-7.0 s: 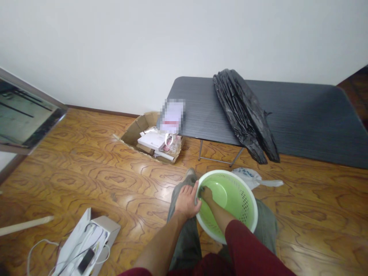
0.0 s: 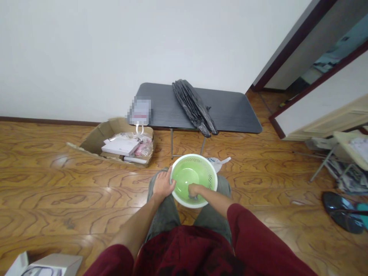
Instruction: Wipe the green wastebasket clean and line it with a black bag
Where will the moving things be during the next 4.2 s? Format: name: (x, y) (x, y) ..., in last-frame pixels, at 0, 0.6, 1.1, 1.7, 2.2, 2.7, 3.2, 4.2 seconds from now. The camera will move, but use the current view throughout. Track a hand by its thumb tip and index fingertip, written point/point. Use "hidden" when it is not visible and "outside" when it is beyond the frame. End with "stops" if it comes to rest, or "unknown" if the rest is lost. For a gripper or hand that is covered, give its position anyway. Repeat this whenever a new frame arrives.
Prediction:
green wastebasket with white rim: (194, 181) (196, 184) (197, 183) (194, 185) stops
small gray cloth: (193, 196) hidden hidden (198, 176) (214, 185) (214, 187) (216, 185) (216, 176)
left hand: (172, 179)/(171, 167) (174, 181)/(174, 169) (177, 174)/(177, 166) (174, 175)/(173, 167) (175, 176)/(174, 169) (174, 178)/(172, 170) stops

